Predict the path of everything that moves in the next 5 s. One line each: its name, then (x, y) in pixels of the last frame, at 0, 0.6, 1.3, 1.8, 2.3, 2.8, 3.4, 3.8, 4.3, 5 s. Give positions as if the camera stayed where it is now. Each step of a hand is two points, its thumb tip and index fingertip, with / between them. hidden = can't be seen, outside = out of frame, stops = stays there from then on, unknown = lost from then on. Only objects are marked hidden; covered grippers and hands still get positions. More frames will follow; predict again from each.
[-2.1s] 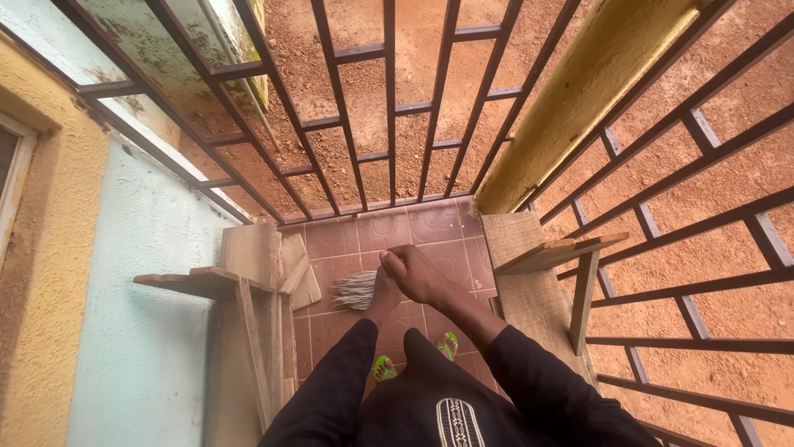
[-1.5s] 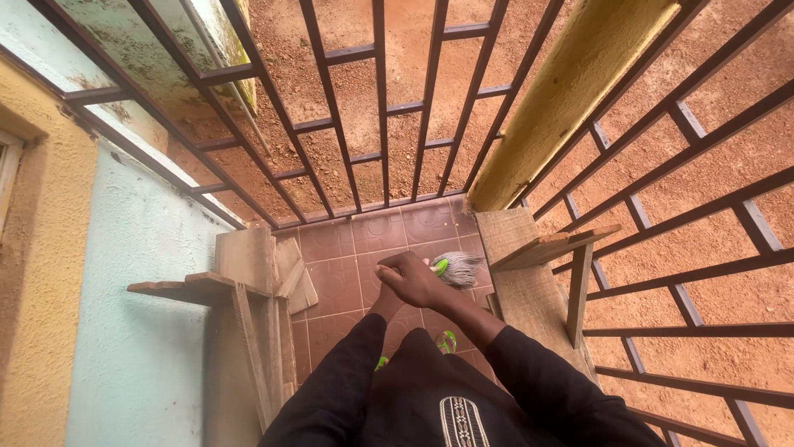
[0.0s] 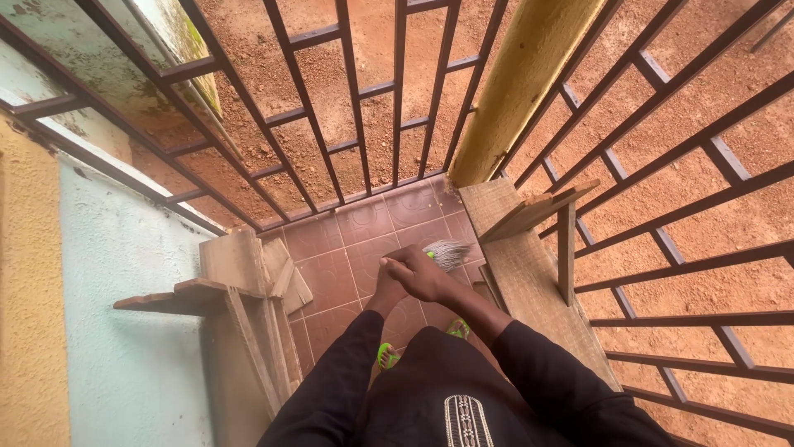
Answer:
grey string mop with green cap and wooden handle: (432, 256) (363, 313) (492, 262) (401, 318) (421, 307) (492, 267) (340, 362) (385, 345) (469, 296) (368, 359)
left hand: (417, 273)/(410, 268) (402, 271)/(402, 273) (459, 263)/(454, 268) (445, 270)/(433, 275) (448, 272)/(444, 276) (461, 278)/(464, 276) (397, 311)/(397, 313) (426, 310)/(421, 311) (446, 299)/(442, 308) (410, 308)/(409, 320)
right hand: (383, 261)/(401, 273) (406, 248)/(418, 271) (439, 263)/(457, 271) (450, 239)/(460, 260) (457, 265)/(468, 284) (446, 293)/(460, 297) (405, 294)/(417, 317) (417, 304)/(426, 326) (413, 331)/(426, 336) (403, 320)/(418, 334)

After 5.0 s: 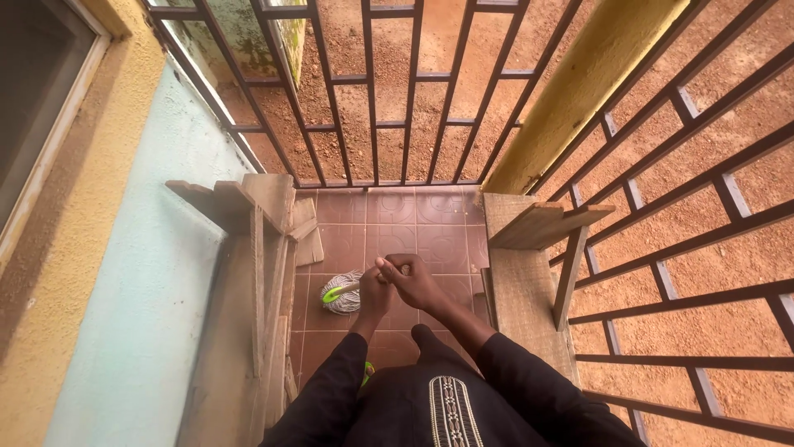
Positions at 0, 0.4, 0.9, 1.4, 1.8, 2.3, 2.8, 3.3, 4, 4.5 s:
grey string mop with green cap and wooden handle: (339, 293) (386, 295) (481, 271) (425, 272) (336, 294) (424, 286) (363, 283) (388, 298) (410, 287) (385, 309)
left hand: (394, 269)/(390, 281) (430, 263)/(428, 274) (465, 278)/(461, 280) (428, 271)/(424, 276) (385, 284)/(384, 285) (421, 290)/(422, 297) (405, 289)/(399, 285) (429, 288)/(426, 290) (439, 298)/(431, 294) (437, 285)/(436, 287)
right hand: (378, 261)/(388, 281) (412, 252)/(426, 274) (433, 269)/(454, 286) (403, 263)/(418, 280) (367, 267)/(371, 287) (362, 279)/(377, 295) (374, 279)/(388, 293) (421, 278)/(427, 298) (437, 294)/(444, 309) (449, 267)/(452, 291)

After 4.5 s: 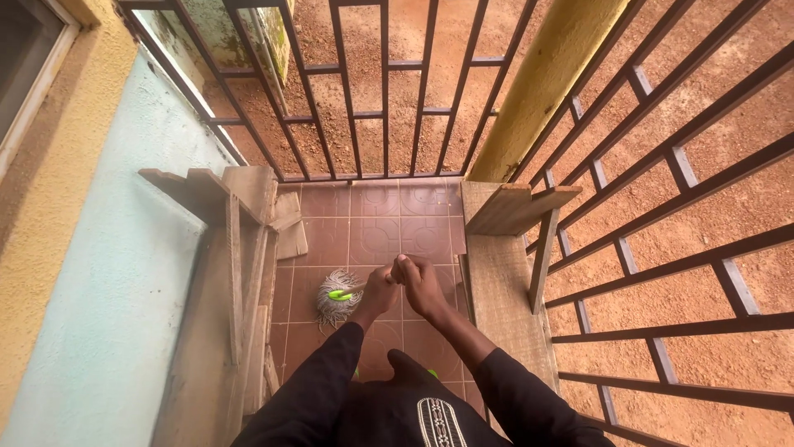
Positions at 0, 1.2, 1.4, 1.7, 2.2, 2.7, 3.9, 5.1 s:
grey string mop with green cap and wooden handle: (342, 296) (362, 302) (377, 300) (386, 294) (291, 306) (311, 308) (288, 317) (331, 301)
left hand: (400, 275)/(400, 276) (411, 305)/(405, 312) (417, 312)/(412, 313) (413, 318)/(408, 314) (357, 309)/(353, 310) (372, 310)/(362, 314) (349, 309)/(351, 313) (374, 315)/(370, 315)
right hand: (402, 254)/(406, 278) (402, 300)/(416, 319) (398, 302)/(410, 323) (381, 307)/(386, 317) (352, 291)/(358, 315) (334, 298)/(338, 316) (328, 299)/(337, 319) (353, 305)/(368, 322)

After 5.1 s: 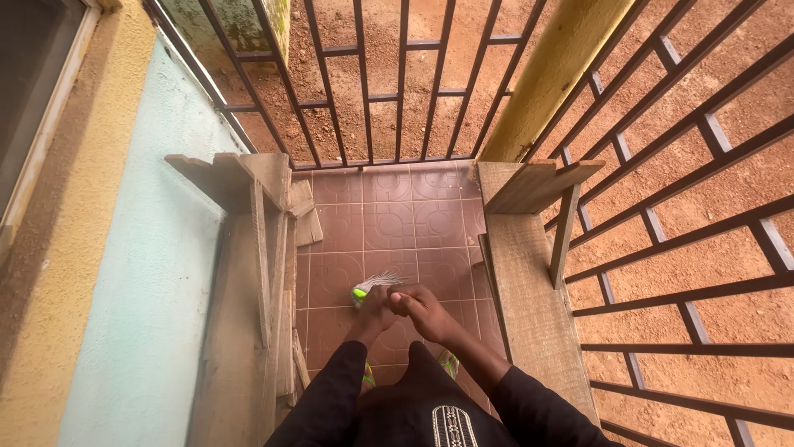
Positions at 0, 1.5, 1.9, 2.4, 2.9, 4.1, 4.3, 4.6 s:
grey string mop with green cap and wooden handle: (365, 292) (368, 290) (342, 296) (424, 269) (352, 266) (449, 282) (417, 289) (340, 300)
left hand: (404, 303)/(398, 304) (407, 271)/(403, 274) (387, 270)/(388, 275) (414, 277)/(418, 276) (398, 279)/(386, 278) (434, 296)/(434, 302) (420, 301)/(415, 300) (387, 279)/(385, 284)
right hand: (395, 294)/(410, 309) (406, 247)/(413, 271) (370, 252)/(379, 273) (344, 279)/(357, 268) (373, 253)/(372, 272) (400, 285)/(411, 295) (394, 285)/(408, 303) (374, 269)/(382, 292)

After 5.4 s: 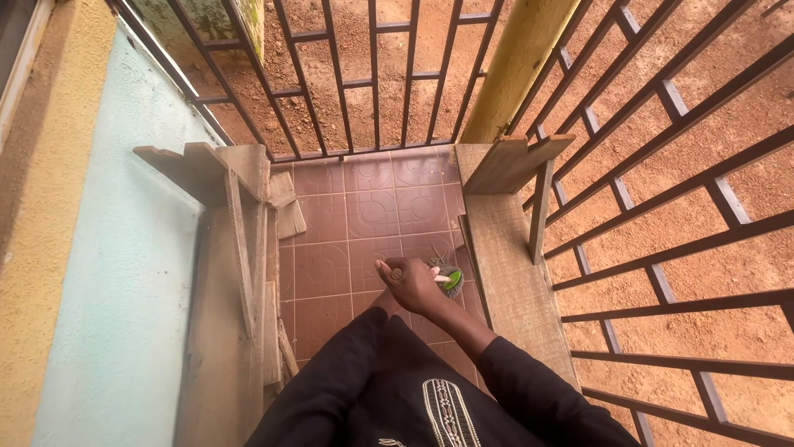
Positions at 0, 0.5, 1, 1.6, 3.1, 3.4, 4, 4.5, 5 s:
grey string mop with green cap and wooden handle: (445, 279) (358, 291) (348, 313) (450, 287) (450, 294) (392, 308) (360, 321) (468, 296) (375, 325)
left hand: (430, 274)/(430, 280) (402, 274)/(395, 279) (409, 285)/(404, 289) (446, 286)/(444, 291) (434, 302)/(435, 301) (406, 311)/(400, 309) (407, 304)/(400, 302) (433, 293)/(447, 289) (390, 296)/(386, 298)
right hand: (376, 264)/(389, 277) (387, 256)/(397, 281) (404, 268)/(413, 293) (424, 282)/(439, 301) (379, 310)/(399, 324) (389, 300)/(400, 320) (393, 293)/(400, 315) (396, 308)/(410, 320) (368, 296)/(375, 313)

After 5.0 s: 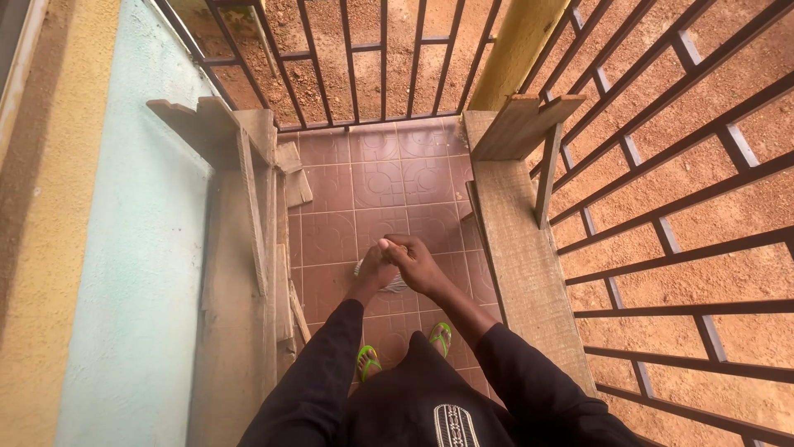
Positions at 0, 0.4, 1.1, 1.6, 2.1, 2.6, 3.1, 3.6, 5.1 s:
grey string mop with green cap and wooden handle: (387, 277) (334, 270) (389, 260) (308, 281) (451, 275) (445, 283) (340, 302) (410, 288) (393, 310)
left hand: (400, 254)/(396, 257) (378, 259)/(374, 256) (395, 264)/(391, 264) (365, 259)/(362, 266) (423, 275)/(420, 272) (435, 288)/(426, 282) (396, 283)/(393, 287) (430, 269)/(426, 269) (416, 321)/(408, 320)
right hand: (384, 241)/(389, 260) (332, 249)/(343, 263) (347, 254)/(360, 269) (349, 245)/(358, 270) (395, 268)/(411, 284) (409, 274)/(420, 289) (399, 271)/(406, 295) (429, 274)/(441, 290) (378, 333)/(396, 346)

